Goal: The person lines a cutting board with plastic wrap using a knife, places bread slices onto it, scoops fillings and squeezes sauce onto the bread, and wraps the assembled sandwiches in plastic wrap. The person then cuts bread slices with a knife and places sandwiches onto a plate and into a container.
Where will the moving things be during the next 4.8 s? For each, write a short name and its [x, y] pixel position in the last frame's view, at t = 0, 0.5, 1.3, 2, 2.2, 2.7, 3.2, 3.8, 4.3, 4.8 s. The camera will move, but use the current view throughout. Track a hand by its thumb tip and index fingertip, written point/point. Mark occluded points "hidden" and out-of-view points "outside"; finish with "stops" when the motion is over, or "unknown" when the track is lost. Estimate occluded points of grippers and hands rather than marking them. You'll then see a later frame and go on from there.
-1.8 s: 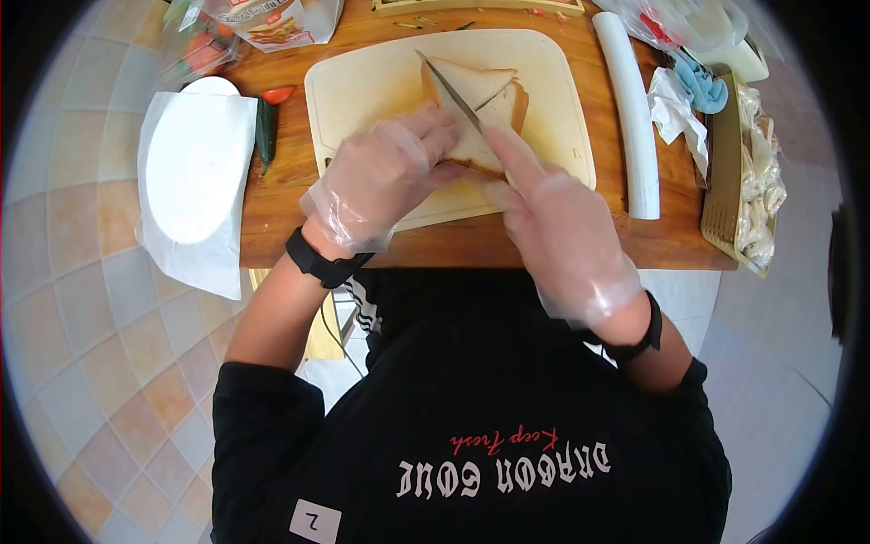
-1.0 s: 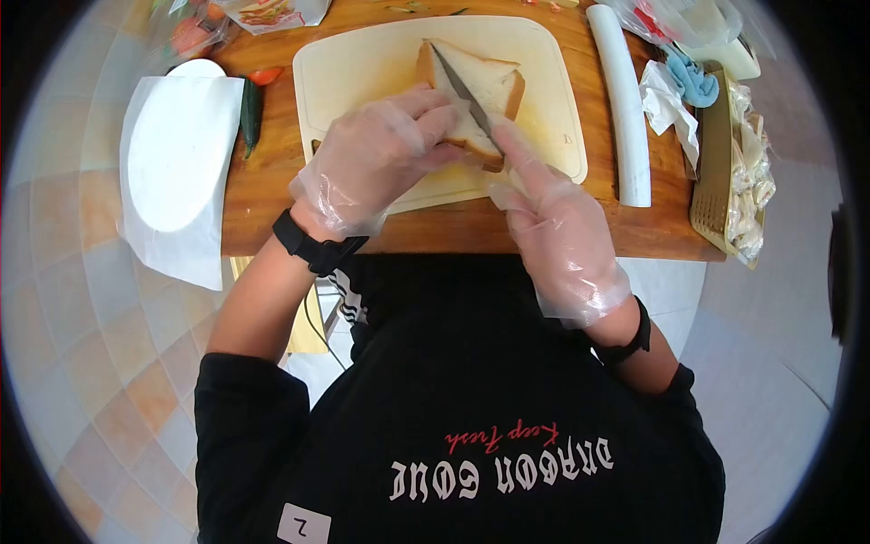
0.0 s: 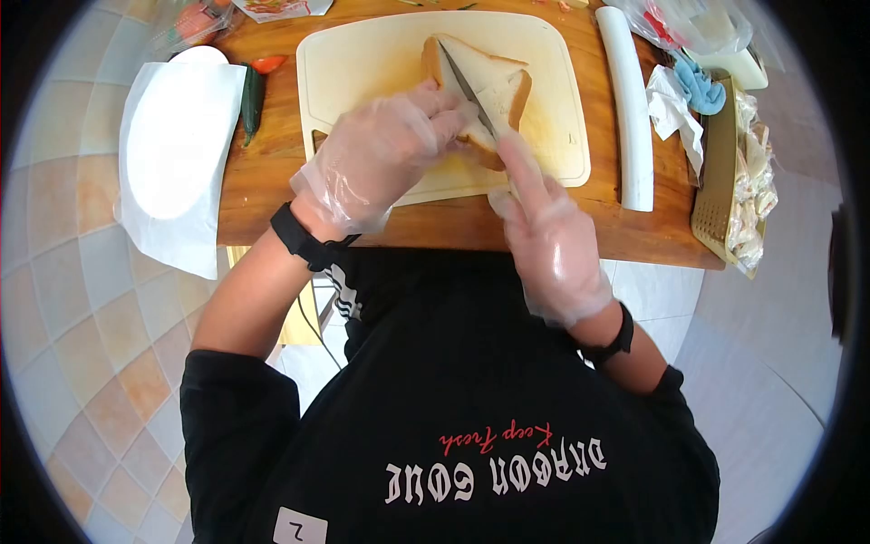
kitchen knife with cream handle: [489, 128] [483, 120] [501, 148] [482, 121] [490, 135] [474, 115] [495, 147] [497, 162] [497, 165] [494, 149]
left hand: [442, 133]/[465, 112] [439, 142]/[465, 112] [441, 142]/[462, 115] [444, 144]/[462, 111] [443, 142]/[459, 109] [445, 140]/[457, 107] [438, 143]/[458, 108] [443, 145]/[459, 110] [435, 149]/[440, 119] [429, 145]/[434, 117]
right hand: [505, 203]/[499, 140] [502, 195]/[503, 143] [505, 212]/[524, 178] [506, 201]/[515, 159] [505, 205]/[516, 166] [500, 191]/[507, 151] [505, 206]/[515, 168] [514, 228]/[526, 190] [517, 233]/[535, 197] [503, 217]/[513, 172]

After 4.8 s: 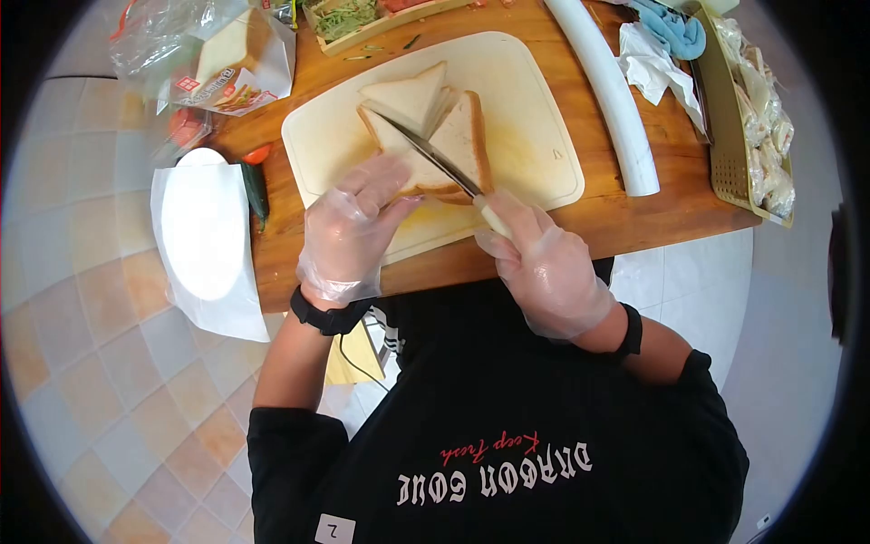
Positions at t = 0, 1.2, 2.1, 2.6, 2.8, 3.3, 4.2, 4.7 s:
kitchen knife with cream handle: [465, 185] [444, 158] [457, 180] [470, 186] [480, 195] [481, 197] [530, 220] [423, 138]
left hand: [408, 197]/[401, 172] [407, 208]/[402, 181] [405, 208]/[399, 181] [400, 205]/[396, 177] [397, 206]/[392, 176] [404, 206]/[397, 181] [400, 206]/[390, 177] [401, 208]/[383, 181]
right hand: [491, 247]/[489, 201] [487, 227]/[483, 193] [492, 248]/[491, 210] [507, 262]/[503, 204] [515, 266]/[515, 218] [514, 264]/[523, 220] [585, 298]/[583, 254] [475, 183]/[475, 145]

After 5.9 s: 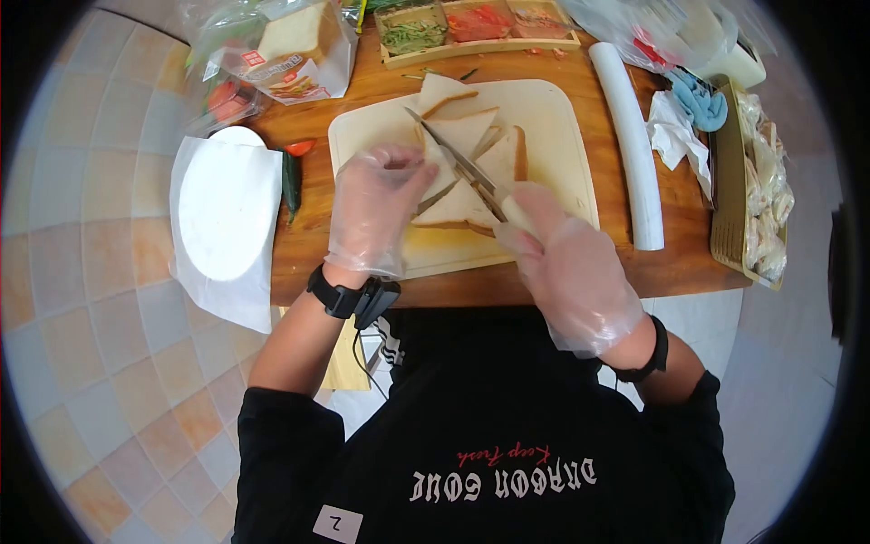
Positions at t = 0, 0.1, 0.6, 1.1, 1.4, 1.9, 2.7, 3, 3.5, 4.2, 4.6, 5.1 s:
kitchen knife with cream handle: [481, 180] [484, 183] [483, 180] [484, 185] [491, 191] [481, 184] [498, 210] [499, 212] [496, 213] [525, 233] [584, 241] [632, 155]
stack of bread triangles: [506, 158] [506, 158] [506, 158] [506, 158] [506, 158] [506, 158] [506, 158] [506, 158] [506, 158] [506, 158] [506, 158] [570, 203]
left hand: [434, 168]/[416, 163] [430, 166]/[413, 159] [434, 171]/[420, 165] [427, 170]/[416, 157] [429, 178]/[419, 162] [435, 181]/[427, 168] [431, 181]/[417, 168] [424, 175]/[410, 162] [426, 177]/[413, 167] [410, 167]/[400, 157] [392, 195]/[368, 162] [579, 235]/[562, 175]
right hand: [515, 236]/[519, 196] [515, 242]/[521, 203] [520, 233]/[526, 197] [515, 248]/[524, 210] [524, 248]/[529, 213] [516, 245]/[521, 209] [531, 278]/[538, 229] [517, 278]/[528, 240] [530, 283]/[528, 232] [552, 280]/[556, 250] [614, 290]/[614, 262] [631, 218]/[645, 188]

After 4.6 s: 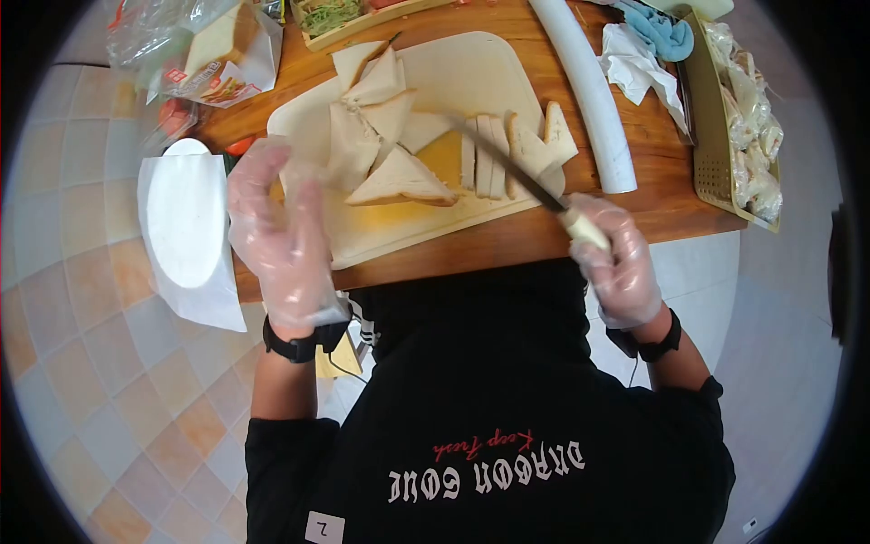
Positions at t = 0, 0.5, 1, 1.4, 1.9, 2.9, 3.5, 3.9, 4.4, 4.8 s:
kitchen knife with cream handle: [537, 190] [582, 88] [570, 71] [567, 78] [576, 69] [552, 54] [580, 52] [661, 45] [724, 49] [677, 28]
stack of bread triangles: [511, 154] [527, 155] [516, 136] [521, 135] [525, 140] [527, 139] [401, 154] [296, 180] [187, 224] [182, 254]
left hand: [307, 176]/[280, 147] [532, 185]/[500, 122] [500, 166]/[483, 161] [502, 164]/[494, 151] [548, 154]/[513, 126] [512, 147]/[523, 107] [542, 131]/[521, 119] [534, 115]/[516, 110] [198, 257]/[182, 191] [181, 284]/[187, 235]
right hand: [580, 242]/[576, 210] [589, 158]/[602, 123] [573, 138]/[578, 104] [577, 143]/[580, 107] [581, 132]/[581, 102] [563, 107]/[562, 80] [595, 100]/[583, 82] [668, 114]/[655, 81] [730, 114]/[690, 86] [686, 96]/[654, 67]

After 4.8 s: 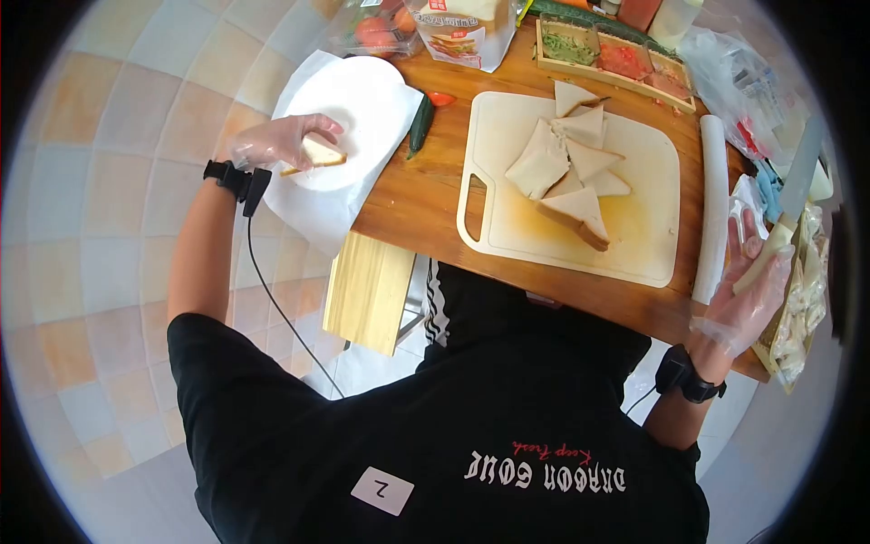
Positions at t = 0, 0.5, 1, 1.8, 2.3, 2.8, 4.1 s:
kitchen knife with cream handle: [791, 207] [788, 198] [783, 201] [666, 189] [674, 188] [666, 184] [666, 184]
stack of bread triangles: [318, 152] [322, 130] [334, 142] [320, 140] stops
stack of bread triangles: [578, 214] [578, 214] [578, 214] [578, 214] [578, 214] [583, 223] [610, 222]
left hand: [306, 177]/[338, 139] [309, 146]/[328, 114] [331, 157]/[348, 121] [550, 182]/[558, 132] [535, 221]/[536, 184] [550, 250]/[553, 205] [558, 230]/[580, 206]
right hand: [779, 251]/[768, 225] [779, 248]/[767, 220] [778, 246]/[766, 221] [672, 239]/[680, 210] [666, 225]/[685, 202] [590, 271]/[621, 200] [613, 247]/[627, 209]

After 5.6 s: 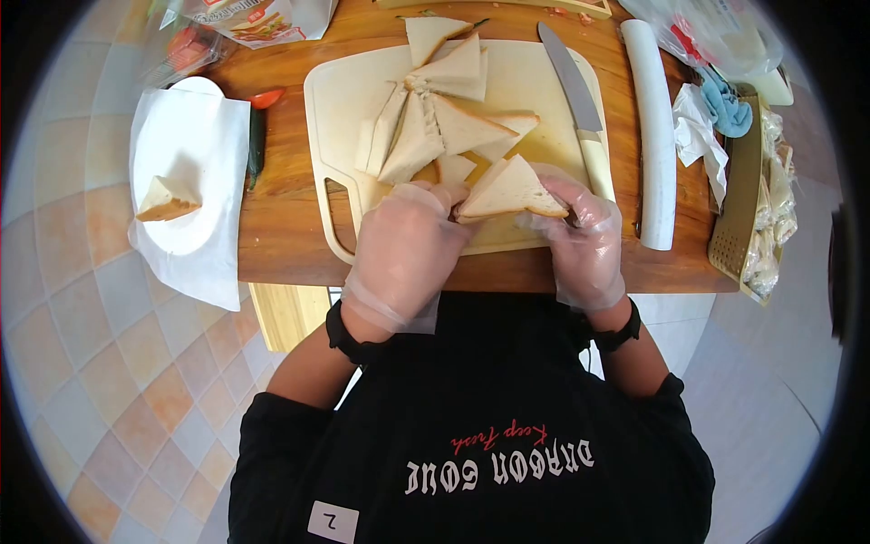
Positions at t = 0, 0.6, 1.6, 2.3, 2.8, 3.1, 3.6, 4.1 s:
stack of bread triangles: [513, 193] [514, 184] [525, 209] [173, 122] [189, 156] [189, 157] [173, 180] [162, 189]
left hand: [471, 230]/[464, 187] [466, 223]/[464, 192] [488, 250]/[479, 187] [181, 158]/[154, 133] [129, 254]/[117, 242] [127, 226]/[141, 203] [128, 242]/[143, 210] [400, 181]/[318, 110]
right hand: [528, 219]/[532, 181] [527, 214]/[525, 160] [545, 224]/[536, 190] [220, 93]/[201, 88] [209, 122]/[182, 120] [210, 132]/[180, 126] [197, 144]/[165, 141] [483, 91]/[471, 46]

